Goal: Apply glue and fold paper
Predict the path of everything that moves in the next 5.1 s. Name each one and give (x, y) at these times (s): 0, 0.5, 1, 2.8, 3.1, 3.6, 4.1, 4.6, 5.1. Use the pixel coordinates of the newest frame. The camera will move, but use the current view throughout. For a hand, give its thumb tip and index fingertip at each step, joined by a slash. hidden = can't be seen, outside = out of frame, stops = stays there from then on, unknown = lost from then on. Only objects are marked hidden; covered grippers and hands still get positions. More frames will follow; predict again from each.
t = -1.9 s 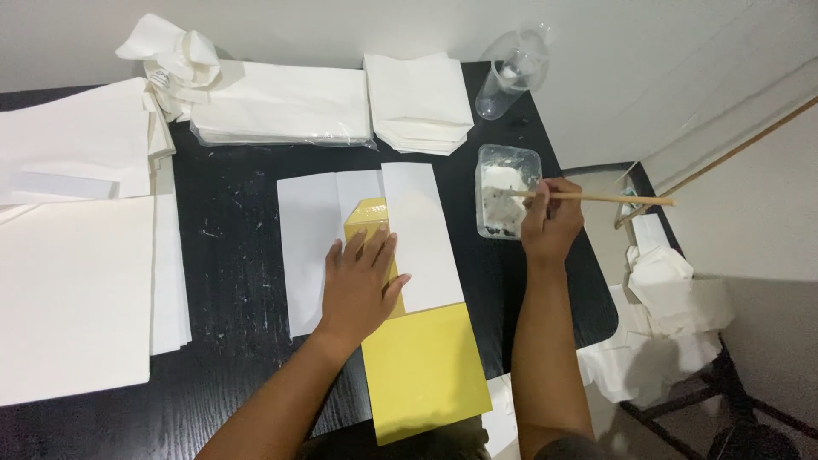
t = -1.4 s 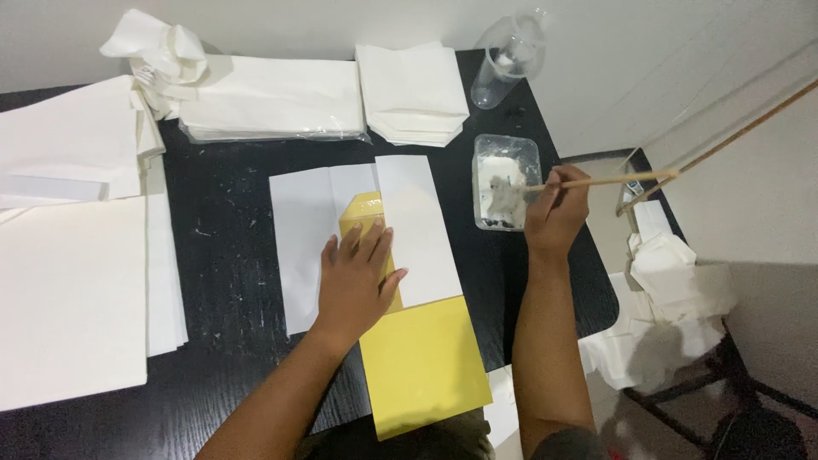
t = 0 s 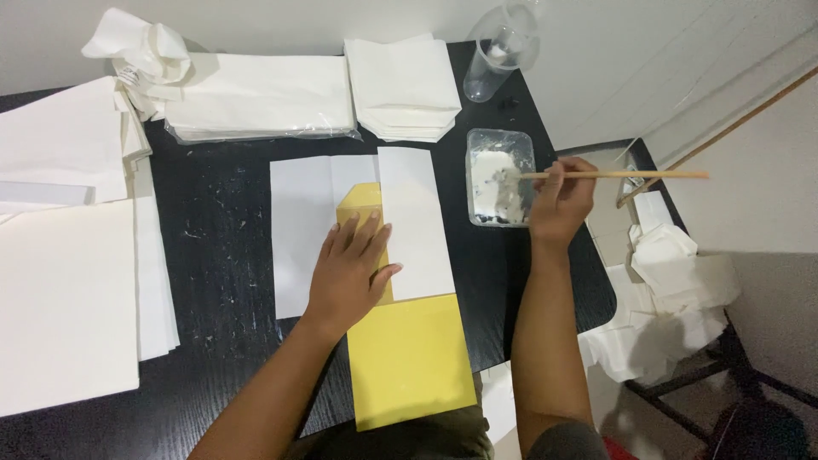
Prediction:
long wooden glue brush: (603, 175) (586, 177) (362, 241) (357, 240) (342, 250) (342, 245) (353, 240) (360, 238) (348, 232)
creased white paper sheet: (362, 233) (359, 230) (319, 235) stops
yellow cardboard template: (397, 303) (402, 301) (351, 307) stops
left hand: (398, 266)/(388, 228) (398, 266)/(396, 225) (310, 276)/(314, 271) (310, 284)/(315, 283) (308, 274)/(305, 245) (311, 277)/(307, 256) (301, 288)/(307, 279) (312, 269)/(322, 254) (304, 281)/(308, 272)
right hand: (563, 164)/(562, 161) (559, 168)/(563, 168) (310, 251)/(313, 234) (301, 273)/(298, 260) (299, 273)/(295, 260) (301, 269)/(296, 256) (299, 267)/(294, 255) (300, 262)/(294, 251) (303, 253)/(297, 243)

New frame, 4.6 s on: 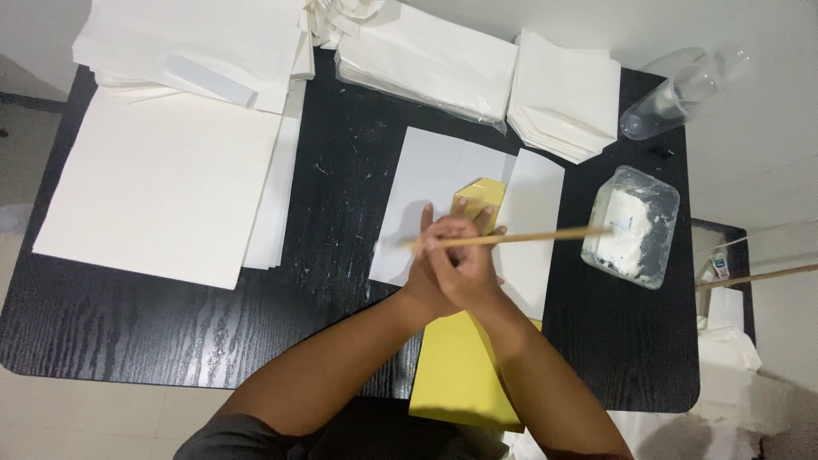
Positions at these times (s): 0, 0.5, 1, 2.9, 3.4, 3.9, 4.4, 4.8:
long wooden glue brush: (498, 239) (488, 229) (487, 230) (488, 231) (491, 233) (492, 228) (477, 237) (500, 199)
left hand: (425, 247)/(437, 236) (416, 256)/(421, 249) (419, 257)/(424, 247) (427, 229)/(431, 227) (424, 237)/(427, 233) (421, 242)/(422, 236) (437, 242)/(438, 211) (500, 284)/(488, 237)
right hand: (429, 239)/(429, 227) (435, 231)/(434, 220) (440, 230)/(437, 219) (433, 222)/(432, 215) (431, 221)/(430, 215) (431, 220)/(429, 215) (435, 221)/(430, 215) (439, 206)/(436, 200)

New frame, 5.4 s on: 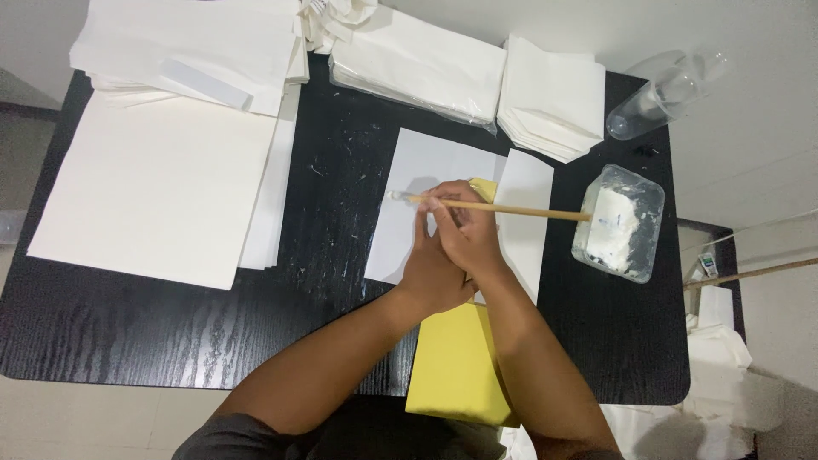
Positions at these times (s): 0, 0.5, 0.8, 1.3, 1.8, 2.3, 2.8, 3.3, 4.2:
long wooden glue brush: (491, 207) (477, 219) (461, 227) (477, 113) (477, 107) (464, 112) (495, 109) (500, 116) (502, 123)
left hand: (489, 280)/(476, 228) (433, 255)/(438, 235) (412, 249)/(413, 241) (494, 276)/(488, 235) (490, 273)/(487, 231) stops
right hand: (432, 199)/(429, 195) (423, 224)/(424, 221) (437, 221)/(439, 216) (425, 148)/(434, 140) (423, 138)/(434, 134) (419, 149)/(426, 143) (430, 131)/(442, 129) (437, 127)/(446, 124) (440, 131)/(447, 122)

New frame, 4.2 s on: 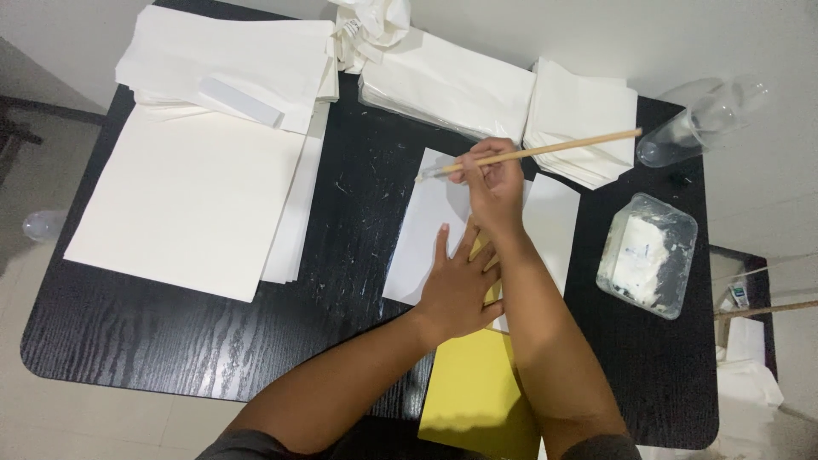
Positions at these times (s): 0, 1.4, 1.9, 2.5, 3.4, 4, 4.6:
long wooden glue brush: (529, 153) (536, 152) (523, 145) (523, 156) (652, 206) (761, 319) (811, 349)
right hand: (466, 159)/(473, 150) (475, 153)/(481, 140) (465, 145)/(471, 144) (465, 146)/(469, 148) (562, 162)/(578, 157) (683, 290)/(694, 285) (714, 306)/(732, 299)

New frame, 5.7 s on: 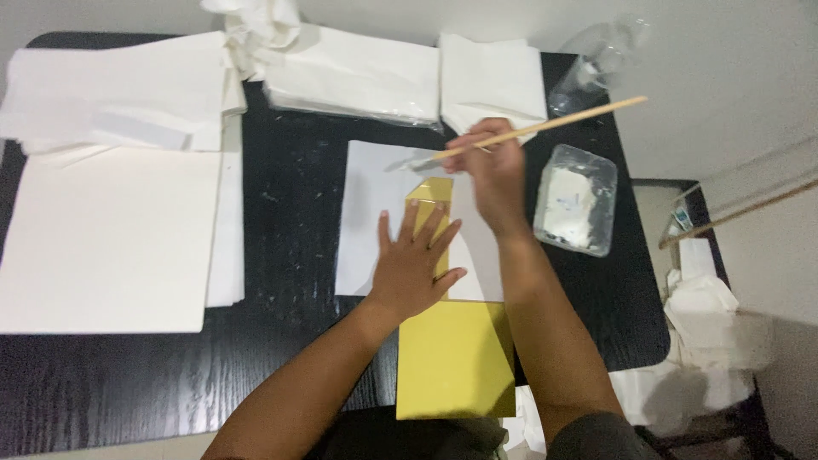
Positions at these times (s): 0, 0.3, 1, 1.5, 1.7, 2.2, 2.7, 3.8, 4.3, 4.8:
long wooden glue brush: (524, 132) (451, 113) (447, 113) (440, 151) (448, 157) (427, 206) (460, 208) (611, 204) (611, 193) (611, 193)
left hand: (466, 271)/(457, 224) (462, 270)/(452, 227) (457, 271)/(451, 228) (463, 270)/(451, 229) (462, 270)/(451, 231) (448, 270)/(431, 237) (409, 255)/(405, 241) (480, 269)/(472, 222) stops
right hand: (467, 146)/(477, 132) (401, 136)/(402, 124) (396, 127)/(397, 117) (389, 179)/(385, 165) (392, 169)/(391, 159) (379, 229)/(367, 222) (402, 221)/(391, 219) (601, 200)/(609, 171) (558, 199)/(610, 169) (562, 200)/(619, 154)

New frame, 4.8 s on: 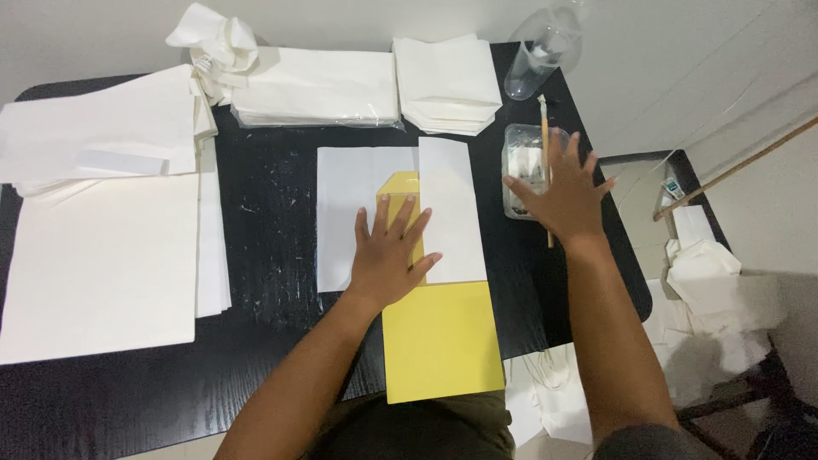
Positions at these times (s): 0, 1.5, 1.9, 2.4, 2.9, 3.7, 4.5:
creased white paper sheet: (397, 215) (397, 215) (397, 215) (397, 215) (396, 213) (406, 204) (424, 207)
left hand: (440, 255)/(427, 213) (437, 258)/(423, 218) (424, 226)/(408, 218) (385, 151)/(361, 132) (362, 145)/(345, 140) (364, 227)/(315, 205) (403, 266)/(398, 223)
right hand: (508, 179)/(555, 129) (465, 201)/(483, 158) (431, 213)/(441, 178) (431, 212)/(441, 177) (430, 212)/(440, 176) (429, 206)/(439, 172) (442, 204)/(438, 174)

